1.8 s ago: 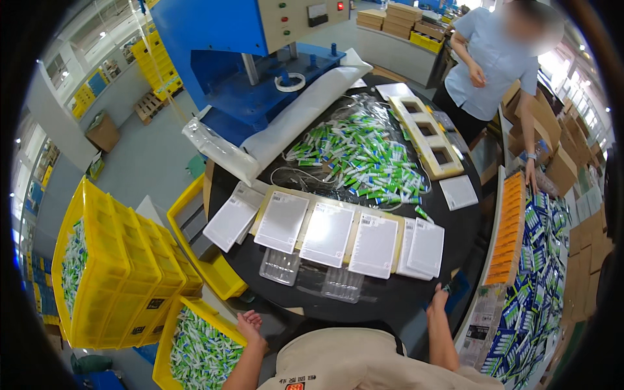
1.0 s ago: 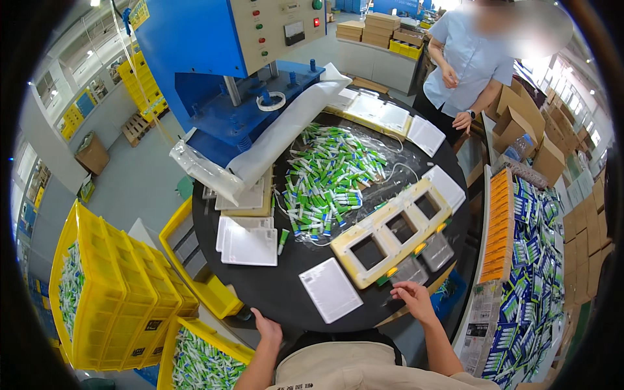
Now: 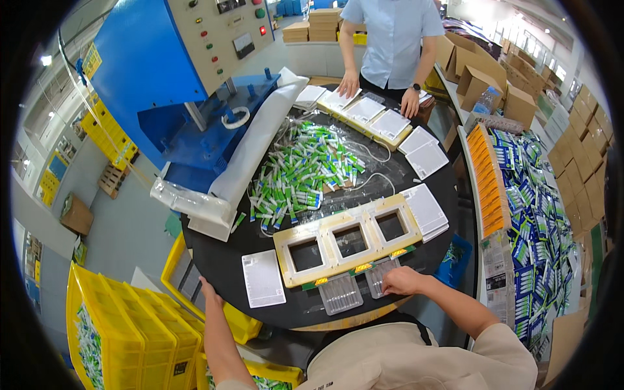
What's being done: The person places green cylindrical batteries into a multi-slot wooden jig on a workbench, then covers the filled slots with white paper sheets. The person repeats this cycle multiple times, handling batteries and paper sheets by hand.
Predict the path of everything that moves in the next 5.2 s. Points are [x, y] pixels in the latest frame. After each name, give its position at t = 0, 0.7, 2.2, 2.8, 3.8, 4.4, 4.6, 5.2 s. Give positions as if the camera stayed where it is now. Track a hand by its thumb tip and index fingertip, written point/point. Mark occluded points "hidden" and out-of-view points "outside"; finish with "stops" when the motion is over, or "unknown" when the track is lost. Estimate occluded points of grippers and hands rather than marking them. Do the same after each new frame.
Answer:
clear plastic blister tray: [382, 277] [345, 240] stops
clear plastic blister tray: [340, 293] [338, 292] [302, 253] stops
clear plastic blister tray: hidden [380, 283] [379, 280] [389, 228] stops
green and white tube: hidden hidden hidden hidden [268, 233] [282, 254] [283, 252] [288, 253]
green and white tube: hidden hidden hidden hidden hidden [293, 215] [291, 210] [293, 250]
left hand: [201, 275]/[213, 273] [340, 315]/[336, 308] [318, 273]/[310, 264] [359, 291]/[356, 281] [265, 236]/[268, 233] [287, 263]/[282, 258] [290, 262]/[286, 256] [301, 270]/[296, 261]
right hand: [387, 296]/[386, 292] [365, 258]/[362, 256] [385, 298]/[384, 295] [399, 248]/[393, 242] [356, 217]/[356, 215] [296, 221]/[302, 216] [299, 217]/[299, 211] [305, 267]/[302, 255]

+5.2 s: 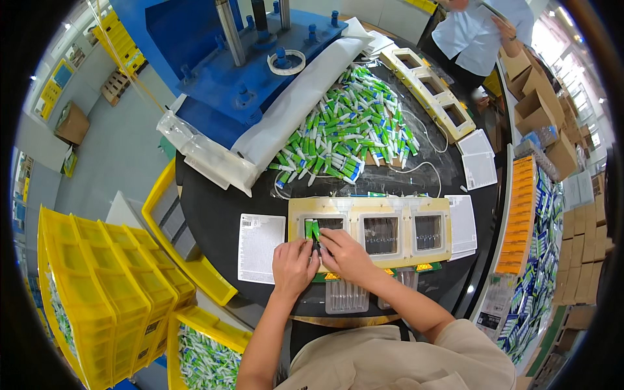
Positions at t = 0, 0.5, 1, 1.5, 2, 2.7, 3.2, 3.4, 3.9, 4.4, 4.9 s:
green and white tube: hidden hidden [312, 166] [323, 230] [324, 231] [325, 236] stops
green and white tube: hidden hidden [355, 180] [341, 234] [331, 230] [332, 235] stops
green and white tube: hidden hidden hidden hidden hidden hidden hidden [342, 158] [370, 232] stops
green and white tube: hidden hidden hidden hidden hidden hidden hidden hidden hidden [339, 163] [382, 230]
green and white tube: hidden hidden hidden hidden hidden hidden hidden hidden hidden [385, 172] [392, 232]
left hand: [314, 252]/[311, 241] [309, 245]/[309, 232] [313, 182]/[307, 177] [328, 242]/[324, 234] [322, 251]/[321, 237] [332, 261]/[331, 240] [331, 259]/[330, 235] [324, 211]/[324, 193] [333, 172]/[335, 163] [332, 172]/[332, 167] [367, 253]/[375, 241]
right hand: [321, 252]/[321, 236] [331, 222]/[333, 216] [355, 191]/[357, 183] [345, 246]/[343, 235] [332, 235]/[332, 226] [345, 251]/[345, 241] [348, 196]/[354, 190] [340, 173]/[343, 170] [363, 243]/[369, 237] [381, 184]/[383, 173] [383, 244]/[386, 234]

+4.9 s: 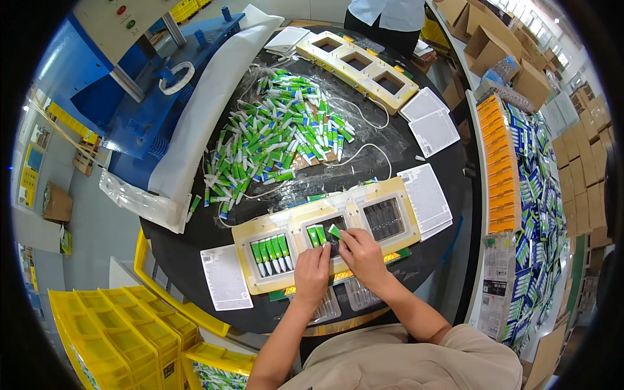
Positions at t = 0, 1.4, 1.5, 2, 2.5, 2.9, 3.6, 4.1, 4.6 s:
green and white tube: hidden hidden [284, 177] [276, 187] [315, 254] [336, 233] stops
green and white tube: hidden hidden [300, 158] [347, 210] [336, 230] [352, 229] [342, 230] stops
left hand: [328, 258]/[330, 244] [289, 213]/[283, 196] [279, 190]/[277, 177] [277, 194]/[275, 187] [317, 255]/[310, 248] [341, 246]/[337, 242] [343, 260]/[336, 239] [336, 253]/[329, 231] [279, 178]/[279, 174]
right hand: [341, 244]/[341, 233] [315, 170]/[320, 167] [301, 158]/[308, 154] [356, 216]/[355, 209] [343, 247]/[343, 237] [357, 241]/[359, 234] [345, 245]/[348, 236] [347, 206]/[346, 196] [356, 181]/[355, 170]

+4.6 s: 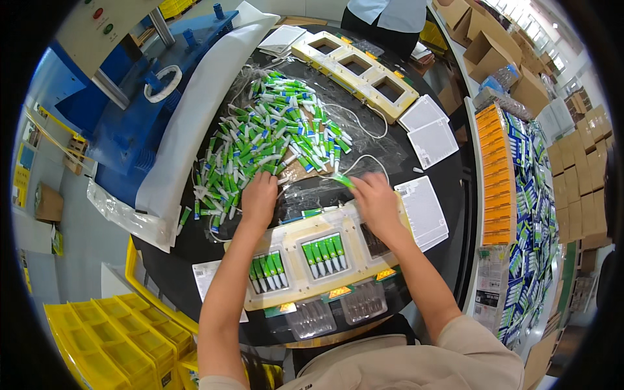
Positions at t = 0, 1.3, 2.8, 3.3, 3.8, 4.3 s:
green and white tube: [343, 180] [370, 238] stops
green and white tube: [278, 181] [343, 303] [366, 231] [364, 231] [370, 238] [370, 238]
green and white tube: hidden [319, 155] [385, 231] [378, 230] stops
left hand: [272, 188]/[271, 185] [336, 303]/[339, 296] [371, 257]/[377, 242] [369, 260]/[374, 242] [335, 226]/[339, 209] [307, 168]/[310, 158]
right hand: [352, 194]/[352, 183] [317, 163]/[320, 158] [397, 246]/[396, 236] [386, 248]/[387, 239] [360, 177]/[360, 173] [391, 203]/[390, 196]

